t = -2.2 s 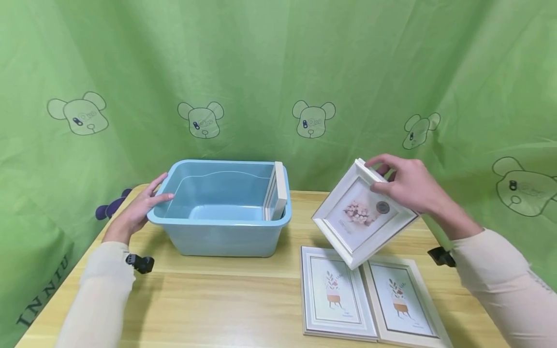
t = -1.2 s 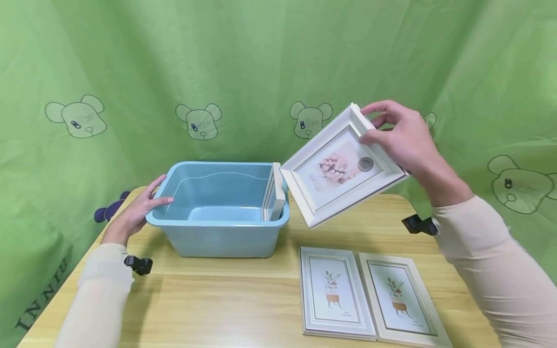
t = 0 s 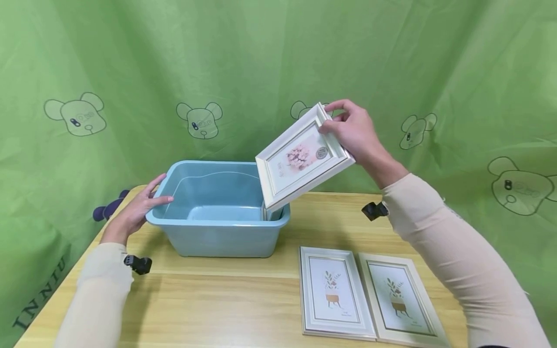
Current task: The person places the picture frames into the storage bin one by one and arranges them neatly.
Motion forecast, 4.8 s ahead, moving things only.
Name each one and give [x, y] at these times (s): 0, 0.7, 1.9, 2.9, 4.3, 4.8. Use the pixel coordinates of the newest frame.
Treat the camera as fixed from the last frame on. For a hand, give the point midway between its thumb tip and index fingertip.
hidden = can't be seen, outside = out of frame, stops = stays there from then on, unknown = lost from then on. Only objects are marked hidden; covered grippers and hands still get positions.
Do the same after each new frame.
white picture frame with pink flowers: [301, 158] [288, 160] [276, 172] [271, 182] [267, 191] [267, 193]
right hand: [336, 121] [317, 123] [296, 137] [288, 146] [283, 161] [283, 166]

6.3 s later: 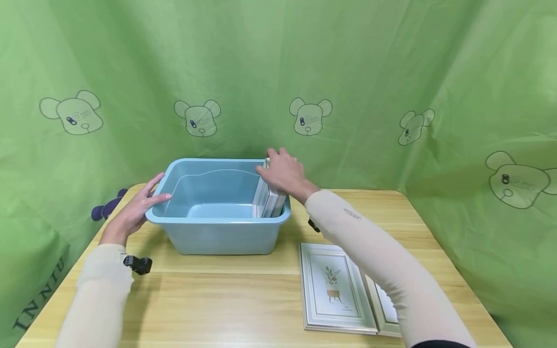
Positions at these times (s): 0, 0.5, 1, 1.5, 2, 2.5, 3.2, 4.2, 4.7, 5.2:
right hand: [276, 161] [284, 165] [305, 174] unknown

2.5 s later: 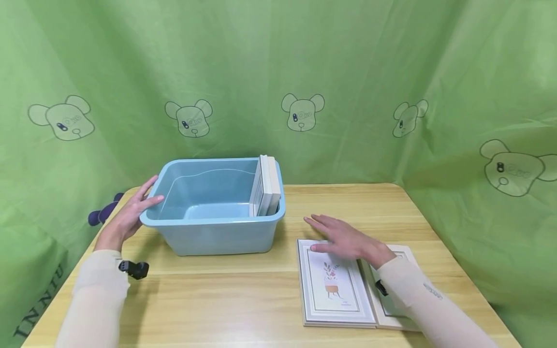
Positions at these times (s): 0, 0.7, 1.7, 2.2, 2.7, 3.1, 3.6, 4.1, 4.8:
white picture frame with potted plant print: [332, 282] [332, 282] [332, 282] [332, 282] [332, 281] [335, 277] [337, 273] [339, 268] [342, 266]
right hand: [321, 230] [328, 245] [335, 242] [335, 242] [334, 240] [339, 235] [344, 231] [350, 226] [357, 229]

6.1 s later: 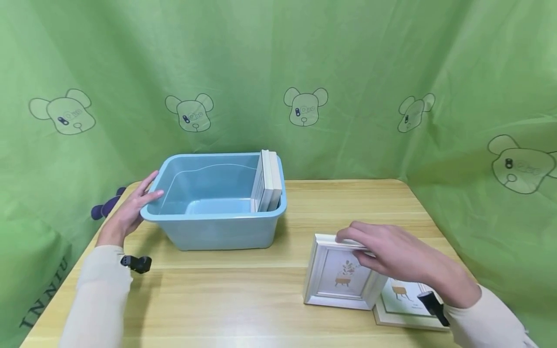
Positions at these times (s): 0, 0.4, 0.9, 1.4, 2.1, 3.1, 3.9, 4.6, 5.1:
white picture frame with potted plant print: [346, 273] [347, 275] [348, 262] [342, 249] [325, 217] [289, 157] [279, 151] [268, 153] [262, 160]
right hand: [359, 246] [360, 250] [356, 234] [352, 215] [349, 173] [332, 120] [322, 116] [302, 119] [289, 126]

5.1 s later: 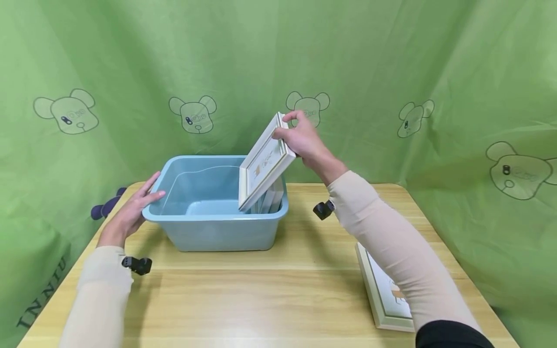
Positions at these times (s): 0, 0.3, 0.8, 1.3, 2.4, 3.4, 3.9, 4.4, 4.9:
white picture frame with potted plant print: [265, 162] [262, 166] [259, 170] [257, 174] [253, 183] [252, 187] stops
right hand: [292, 129] [285, 133] [277, 138] [274, 142] [268, 154] [269, 162] [268, 169] [268, 171] [267, 162]

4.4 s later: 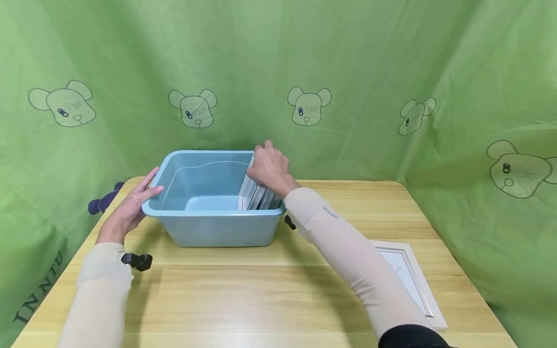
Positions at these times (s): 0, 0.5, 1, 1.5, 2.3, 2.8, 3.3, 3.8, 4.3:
right hand: [270, 167] [268, 158] [277, 165] [291, 174] [313, 191] [331, 206] [351, 217] [369, 225] [380, 230]

